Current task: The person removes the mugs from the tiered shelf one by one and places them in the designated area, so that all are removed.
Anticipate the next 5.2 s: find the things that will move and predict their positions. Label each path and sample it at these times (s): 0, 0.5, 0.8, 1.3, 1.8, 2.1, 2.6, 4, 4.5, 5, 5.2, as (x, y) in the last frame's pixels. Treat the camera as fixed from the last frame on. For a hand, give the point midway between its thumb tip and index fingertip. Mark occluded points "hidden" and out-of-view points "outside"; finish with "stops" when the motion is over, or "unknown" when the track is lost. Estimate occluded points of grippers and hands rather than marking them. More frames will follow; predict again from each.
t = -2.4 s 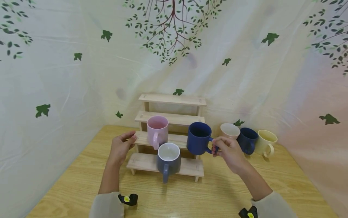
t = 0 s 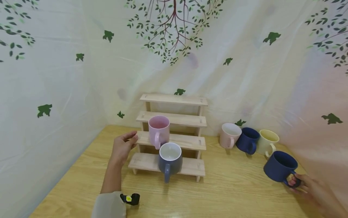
right hand: (291, 176) (291, 179) (289, 178) (286, 175) (291, 168) (285, 154) (244, 141) (179, 142) (166, 141) (158, 144) (157, 141)

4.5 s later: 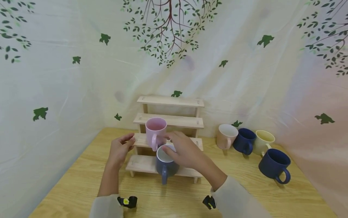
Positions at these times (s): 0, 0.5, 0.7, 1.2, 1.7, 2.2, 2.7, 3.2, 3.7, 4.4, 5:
pink mug: (156, 132) (156, 132) (156, 132) (156, 132) (155, 131) (145, 130) (158, 120) (179, 114) (206, 112) (239, 126) (254, 144)
right hand: (163, 142) (155, 145) (154, 143) (152, 140) (150, 139) (149, 137) (162, 128) (185, 124) (213, 121) (246, 135) (261, 154)

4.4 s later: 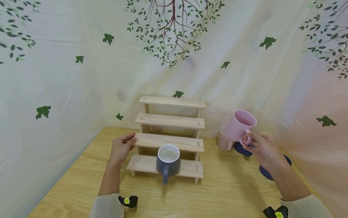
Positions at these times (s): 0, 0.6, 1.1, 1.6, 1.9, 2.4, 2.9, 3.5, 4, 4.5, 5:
pink mug: (240, 127) (255, 145) (257, 160) (255, 164) stops
right hand: (247, 136) (262, 155) (265, 170) (262, 174) (262, 172) (260, 171) (270, 162) (244, 152) (208, 155) (182, 171) (169, 181)

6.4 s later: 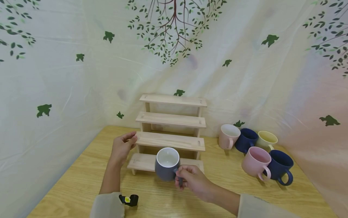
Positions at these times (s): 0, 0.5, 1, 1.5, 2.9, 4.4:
gray mug with white interior: (167, 164) (172, 165) (181, 165) (192, 164) (228, 167) (232, 161)
right hand: (178, 176) (186, 171) (198, 169) (211, 168) (243, 172) (238, 172)

